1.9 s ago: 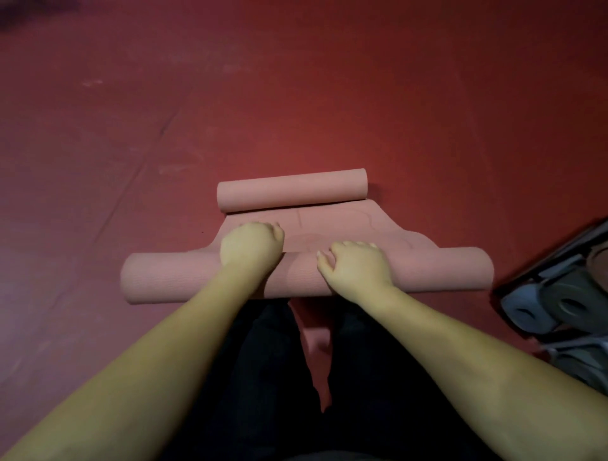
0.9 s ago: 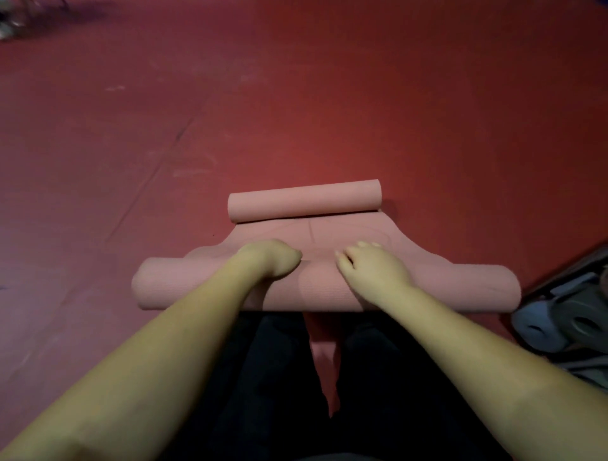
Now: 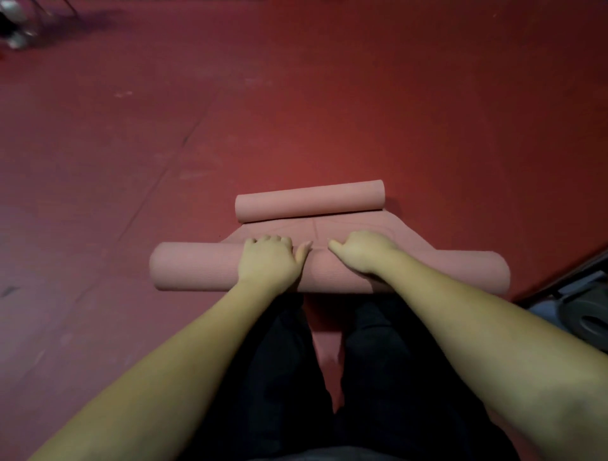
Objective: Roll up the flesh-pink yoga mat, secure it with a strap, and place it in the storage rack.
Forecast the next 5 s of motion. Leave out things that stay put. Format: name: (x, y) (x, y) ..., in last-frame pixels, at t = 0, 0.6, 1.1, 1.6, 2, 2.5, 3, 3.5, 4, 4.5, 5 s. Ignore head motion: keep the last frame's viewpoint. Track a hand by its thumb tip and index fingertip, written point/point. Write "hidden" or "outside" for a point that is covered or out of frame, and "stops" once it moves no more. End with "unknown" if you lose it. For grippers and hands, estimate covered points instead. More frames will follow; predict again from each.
flesh-pink yoga mat: (321, 257) (327, 273) (321, 264) (323, 256) (329, 275) (327, 267) (323, 261) (326, 253) (336, 273) (333, 269) (327, 263)
left hand: (305, 245)/(282, 256) (305, 246)/(284, 251) (304, 231)/(292, 238) (308, 247)/(288, 255) (312, 244)/(291, 262) (312, 241)/(292, 242) (300, 218)/(292, 230) (296, 242)/(283, 254) (308, 234)/(289, 248) (305, 239)/(296, 243) (302, 211)/(292, 220)
right hand: (329, 240)/(349, 249) (338, 242)/(350, 259) (335, 259)/(352, 267) (331, 238)/(344, 247) (336, 250)/(349, 255) (347, 247)/(360, 264) (339, 249)/(356, 255) (336, 232)/(351, 241) (341, 244)/(349, 246) (345, 240)/(360, 254) (343, 242)/(356, 250)

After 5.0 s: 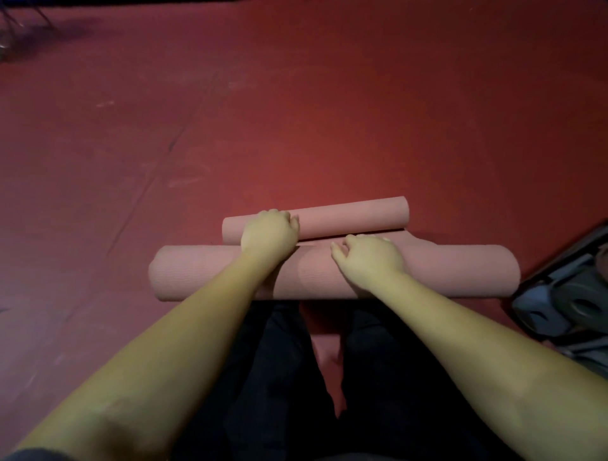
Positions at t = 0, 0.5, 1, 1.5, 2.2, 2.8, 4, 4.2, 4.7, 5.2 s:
flesh-pink yoga mat: (321, 264) (329, 259) (338, 277) (334, 266) (329, 259) (332, 275) (326, 267) (325, 265) (330, 271) (332, 283)
left hand: (293, 214)/(283, 223) (296, 305)/(297, 247) (310, 309)/(316, 248) (312, 282)/(322, 252) (311, 305)/(300, 244) (309, 311)/(307, 248) (316, 269)/(307, 242) (314, 304)/(294, 253) (306, 306)/(303, 239) (307, 320)/(306, 264)
right hand: (336, 242)/(350, 249) (331, 229)/(344, 241) (338, 242)/(341, 250) (351, 244)/(361, 252) (344, 236)/(358, 243) (341, 236)/(354, 242) (339, 242)/(355, 251) (334, 234)/(350, 244) (338, 234)/(355, 242) (339, 240)/(348, 251)

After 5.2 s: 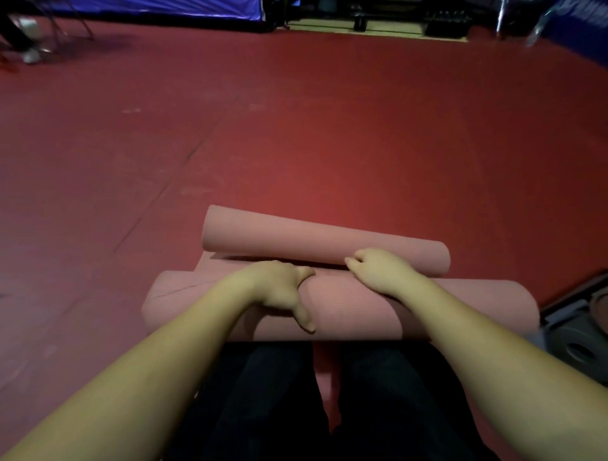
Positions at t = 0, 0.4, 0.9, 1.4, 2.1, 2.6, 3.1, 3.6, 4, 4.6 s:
flesh-pink yoga mat: (337, 298) (335, 291) (332, 281) (341, 289) (333, 285) (333, 276) (338, 284) (340, 296) (341, 293) (339, 282)
left hand: (312, 329)/(314, 278) (313, 302)/(316, 280) (311, 326)/(303, 264) (309, 320)/(315, 255) (307, 298)/(315, 268) (309, 314)/(307, 256) (308, 316)/(313, 252) (312, 323)/(314, 261) (326, 286)/(305, 265) (328, 267)/(303, 253)
right hand: (347, 258)/(354, 270) (345, 270)/(357, 272) (340, 249)/(352, 262) (347, 250)/(355, 259) (346, 260)/(357, 265) (344, 245)/(351, 257) (354, 250)/(359, 261) (352, 255)/(354, 256) (356, 259)/(356, 237) (365, 231)/(360, 217)

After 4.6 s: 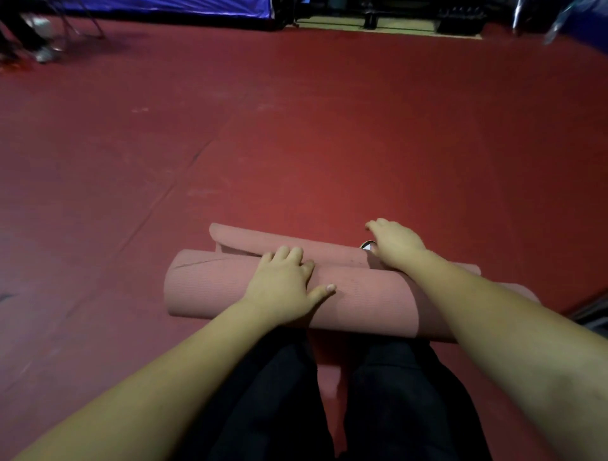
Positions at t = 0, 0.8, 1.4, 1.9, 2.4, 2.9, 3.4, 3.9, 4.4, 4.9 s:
flesh-pink yoga mat: (346, 297) (348, 298) (346, 314) (345, 304) (345, 289) (346, 286) (342, 285) (335, 280) (391, 185) (379, 207)
left hand: (334, 284)/(308, 266) (309, 328)/(316, 262) (335, 317)/(316, 274) (336, 314)/(302, 287) (329, 309)/(301, 265) (324, 294)/(295, 262) (365, 235)/(352, 231) (362, 239)/(334, 254) (354, 161)/(365, 152) (344, 145)/(346, 203)
right hand: (374, 242)/(369, 227) (360, 257)/(373, 270) (368, 279)/(371, 257) (379, 228)/(376, 224) (378, 229)/(377, 231) (380, 260)/(373, 254) (366, 279)/(375, 257) (377, 323)/(353, 322) (420, 209)/(397, 198) (416, 216)/(395, 217)

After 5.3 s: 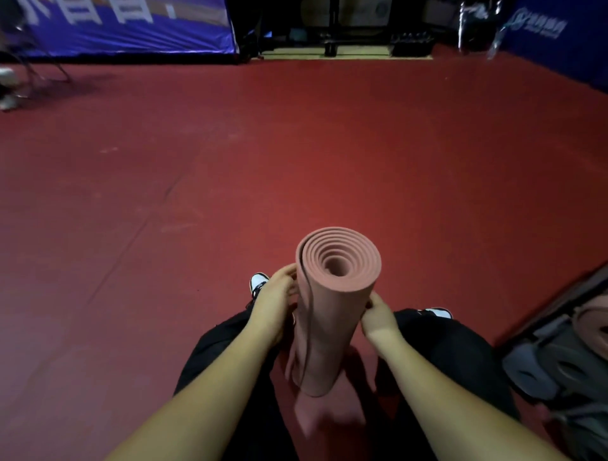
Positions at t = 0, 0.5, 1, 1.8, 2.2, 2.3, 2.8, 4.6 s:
flesh-pink yoga mat: (328, 318) (323, 308) (332, 301) (327, 293) (333, 295) (334, 295) (408, 298) (491, 395)
left hand: (303, 281)/(311, 268) (293, 226)/(301, 224) (308, 226)/(308, 222) (319, 236)/(307, 224) (328, 235)/(323, 222) (331, 236)/(328, 224) (471, 281)/(439, 249) outside/(571, 412)
right hand: (358, 310)/(353, 291) (356, 241)/(350, 228) (348, 236)/(344, 233) (348, 233)/(347, 240) (352, 245)/(363, 239) (349, 252)/(368, 243) (474, 284)/(473, 279) outside

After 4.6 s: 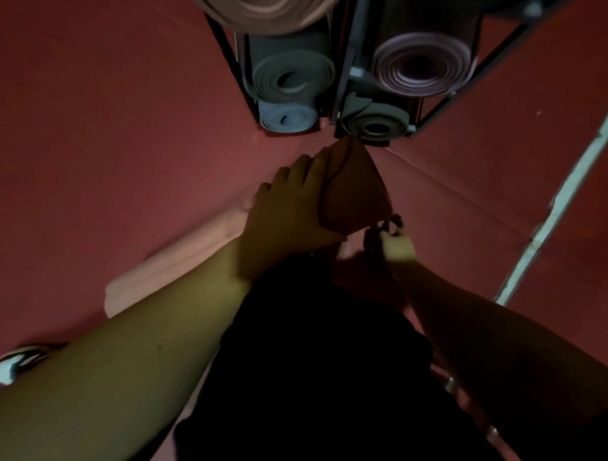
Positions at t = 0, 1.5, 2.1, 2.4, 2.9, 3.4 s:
flesh-pink yoga mat: (261, 233) outside outside outside outside outside
black elastic strap: (384, 230) hidden hidden outside outside outside

